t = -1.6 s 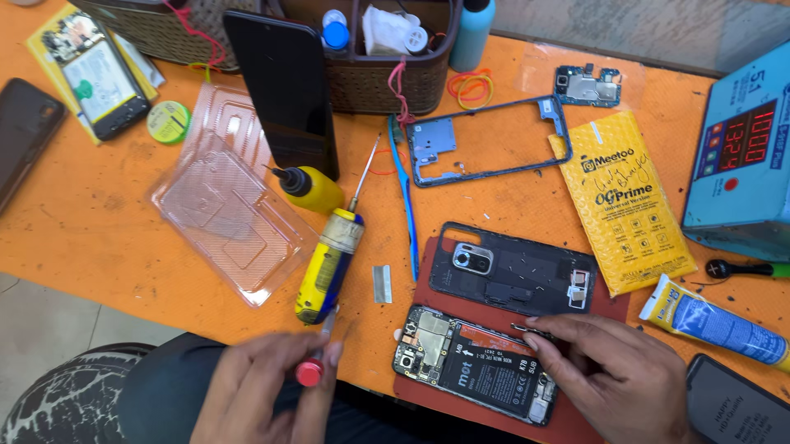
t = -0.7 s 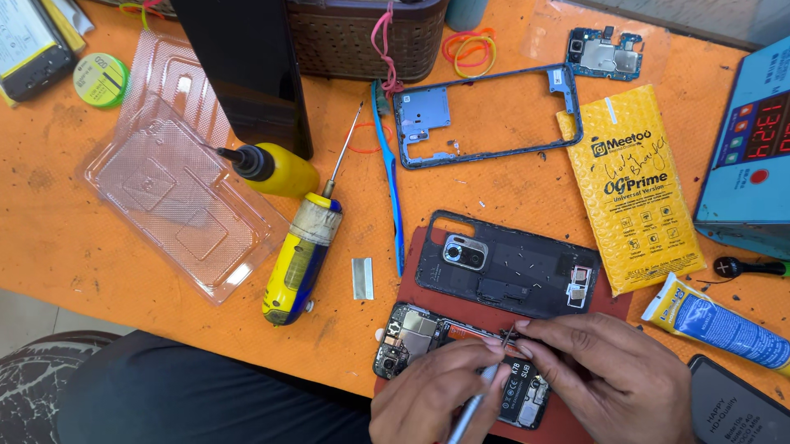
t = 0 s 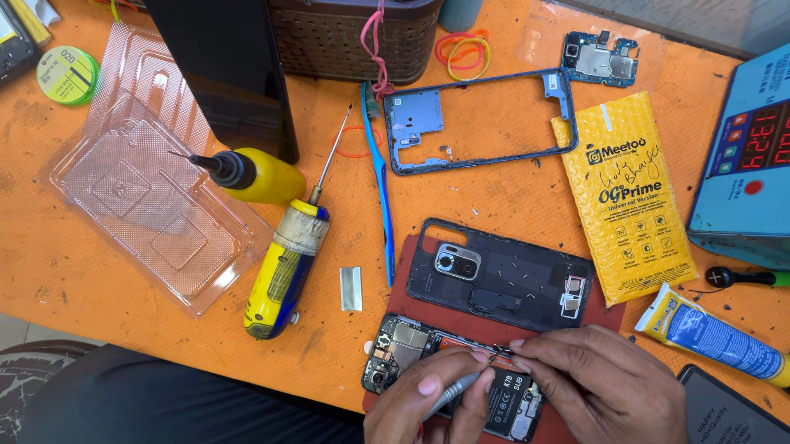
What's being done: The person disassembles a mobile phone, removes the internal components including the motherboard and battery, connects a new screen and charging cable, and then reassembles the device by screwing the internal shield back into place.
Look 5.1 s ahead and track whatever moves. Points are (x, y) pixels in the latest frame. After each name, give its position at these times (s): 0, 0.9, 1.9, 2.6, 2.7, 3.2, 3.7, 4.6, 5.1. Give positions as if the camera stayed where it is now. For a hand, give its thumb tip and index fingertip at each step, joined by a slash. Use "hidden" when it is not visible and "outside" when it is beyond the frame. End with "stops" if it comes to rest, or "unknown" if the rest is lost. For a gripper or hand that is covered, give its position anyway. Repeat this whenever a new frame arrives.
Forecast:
silver precision screwdriver with red cap: (454, 390) (445, 389) (471, 388) (459, 385) (464, 387) (465, 378) (468, 389) (476, 421) (487, 426)
small charging board with yellow dot: (500, 352) (504, 345) (507, 351) (508, 351) (506, 352) (504, 350) (511, 350) stops
left hand: (482, 369)/(438, 356) (480, 379)/(421, 362) (482, 379)/(433, 374) (475, 374)/(420, 369) (478, 377)/(425, 374) (481, 373)/(432, 372) (488, 379)/(435, 372) (509, 412)/(486, 407) (511, 420)/(495, 409)
right hand: (520, 361)/(524, 341) (532, 365)/(520, 340) (528, 365)/(532, 351) (530, 370)/(530, 351) (529, 369)/(528, 350) (528, 370)/(529, 352) (534, 363)/(542, 351) (530, 354)/(554, 333) (532, 354)/(556, 339)

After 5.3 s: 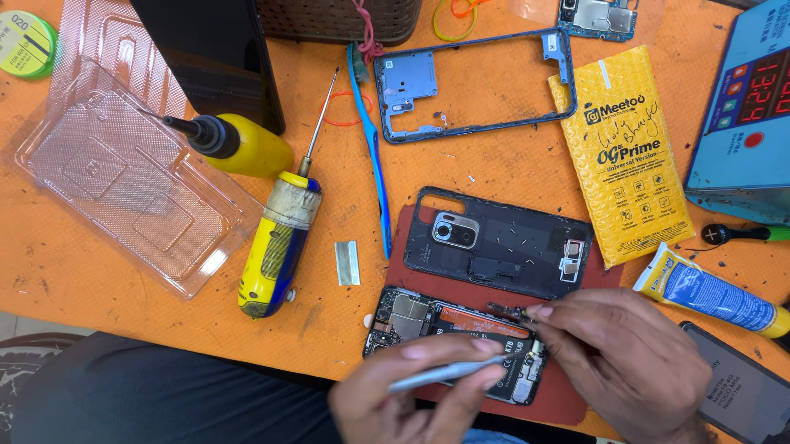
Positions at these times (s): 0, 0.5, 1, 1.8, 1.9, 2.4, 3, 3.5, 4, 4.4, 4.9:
silver precision screwdriver with red cap: (442, 372) (343, 246) (347, 243) (330, 249) stops
small charging board with yellow dot: (507, 311) (525, 302) (567, 334) hidden hidden hidden (525, 337) (525, 337) (525, 337) hidden hidden
clear plastic pouch with yellow labels: hidden hidden hidden hidden hidden hidden hidden (585, 213) (591, 191) (613, 265) (551, 310)
left hand: (495, 366)/(430, 354) (343, 303)/(337, 295) (354, 302)/(347, 281) (238, 331)/(219, 315) (229, 335)/(206, 317) (81, 351)/(46, 346) outside/(451, 414) outside/(647, 419) (574, 263)/(558, 203) (568, 314)/(602, 278) (547, 366)/(475, 281)
right hand: (535, 313)/(555, 306) (552, 320)/(563, 310) (595, 357)/(615, 346) (380, 360)/(399, 354) (360, 350)/(380, 346) (456, 383)/(465, 363) (562, 417)/(575, 406) (625, 407)/(643, 393) (649, 322)/(683, 302) (622, 315)/(671, 277) (567, 357)/(589, 370)

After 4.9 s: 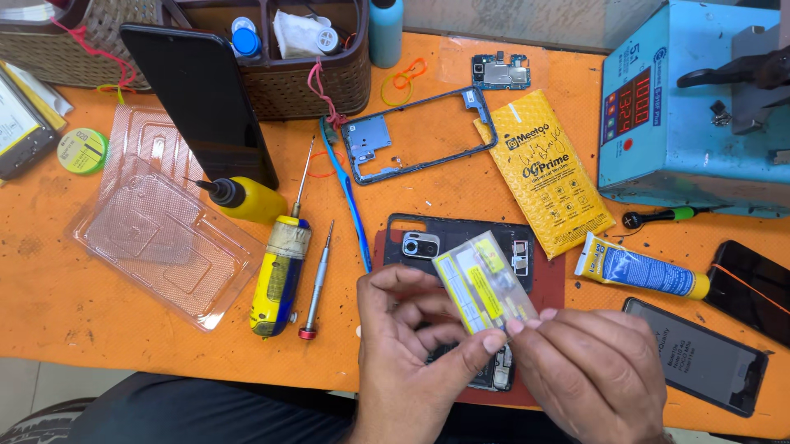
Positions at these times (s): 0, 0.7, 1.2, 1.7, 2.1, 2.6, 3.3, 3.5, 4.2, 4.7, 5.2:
clear plastic pouch with yellow labels: (484, 286) (463, 278) (459, 284) (468, 280) (467, 273) (460, 283) (468, 291) (474, 287) (450, 301) (446, 297) (454, 305)
left hand: (491, 332)/(431, 278) (464, 317)/(463, 298) (468, 324)/(473, 312) (477, 324)/(473, 311) (460, 310)/(457, 311) (461, 310)/(449, 308) (456, 309)/(443, 316) (456, 307)/(445, 303) (450, 316)/(445, 309) (443, 305)/(433, 309) (447, 311)/(437, 315)
right hand: (509, 326)/(517, 325) (486, 320)/(499, 306) (499, 324)/(519, 320) (508, 324)/(535, 296) (526, 298)/(549, 278) (496, 349)/(493, 301) (498, 305)/(507, 305) (498, 303)/(512, 302) (472, 331)/(474, 311) (473, 355)/(486, 299) (474, 317)/(490, 312)

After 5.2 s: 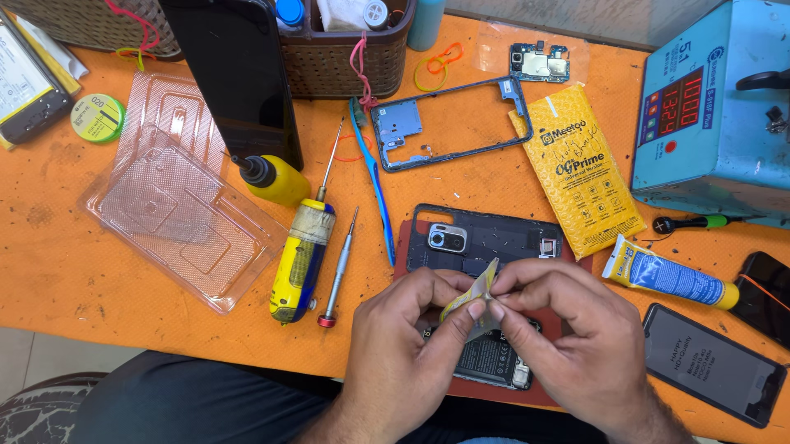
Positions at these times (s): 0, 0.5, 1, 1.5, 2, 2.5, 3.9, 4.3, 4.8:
small charging board with yellow dot: hidden hidden hidden (509, 324) (509, 324) hidden (504, 326) (502, 327) (575, 286)
clear plastic pouch with yellow labels: (475, 300) (479, 302) (478, 290) (479, 275) (521, 142) (511, 151) stops
small black charging board with orange port seal: hidden hidden (500, 269) (544, 268) (565, 312) (518, 353) (553, 371) stops
left hand: (473, 306)/(462, 310) (468, 298)/(457, 304) (472, 295)/(463, 292) (468, 278)/(454, 259) (528, 196)/(530, 130) (518, 370)/(505, 325) (493, 343)/(486, 311) (494, 342)/(489, 319) (524, 323)/(534, 290)
right hand: (498, 313)/(516, 309) (530, 291)/(542, 286) (514, 293)/(527, 266) (550, 292)/(552, 280) (587, 333)/(575, 323) (550, 376)/(543, 368) (550, 398)/(570, 347) stops

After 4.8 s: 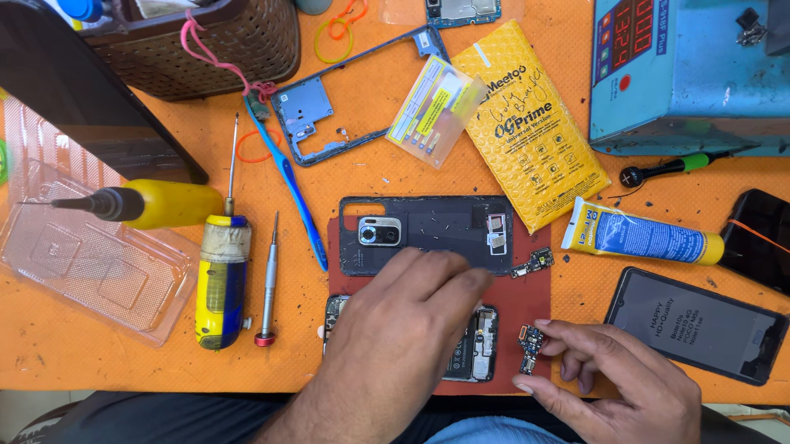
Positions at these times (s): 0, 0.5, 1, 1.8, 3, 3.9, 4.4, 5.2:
small black charging board with orange port seal: (530, 349) (528, 348) (523, 342) (518, 342) (494, 350) (500, 346) (519, 345) (536, 370)
left hand: (474, 317)/(482, 277) (475, 351)/(473, 325) (474, 362)/(478, 322) (481, 348)/(482, 317) (485, 355)/(493, 311) (489, 357)/(499, 326) (496, 369)/(511, 350) (493, 391)/(518, 364)
right hand: (524, 381)/(547, 323) (523, 383)/(545, 325) (520, 376)/(543, 316) (517, 375)/(536, 315) (501, 369)/(515, 315) (512, 369)/(517, 336) (524, 371)/(533, 347) (559, 343)/(559, 334)

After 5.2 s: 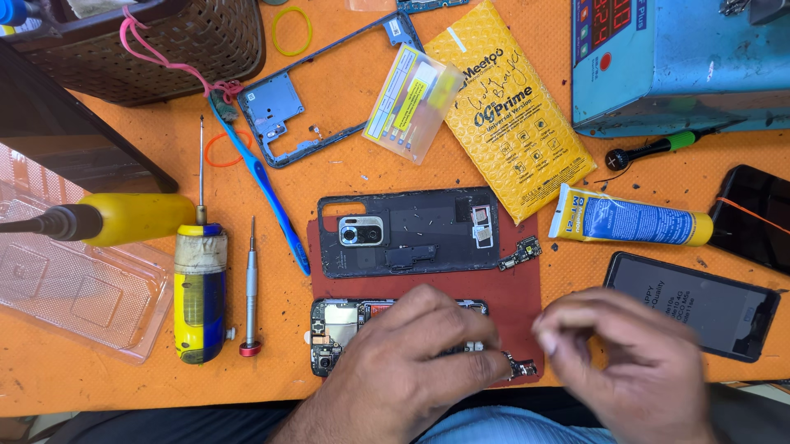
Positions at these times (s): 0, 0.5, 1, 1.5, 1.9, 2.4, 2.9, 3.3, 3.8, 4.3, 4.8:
small black charging board with orange port seal: (521, 368) (492, 322) (497, 326) (512, 335) (516, 324) (484, 329) (481, 332) (482, 334) (483, 333) (482, 331) (482, 326)
left hand: (478, 392)/(502, 363) (474, 338)/(471, 309) (481, 333)/(480, 306) (491, 337)/(482, 288) (461, 329)/(464, 308) (453, 338)/(454, 311) (472, 334)/(469, 307) (473, 337)/(466, 313) (474, 336)/(467, 314) (472, 334)/(466, 312) (475, 341)/(469, 315)
right hand: (547, 333)/(547, 324) (593, 283)/(603, 269) (511, 351)/(529, 290) (510, 365)/(524, 305) (516, 356)/(531, 297) (487, 366)/(501, 305) (483, 370)/(495, 305) (487, 368)/(495, 308) (492, 363)/(497, 308) (492, 363)/(499, 312) (498, 372)/(494, 357)

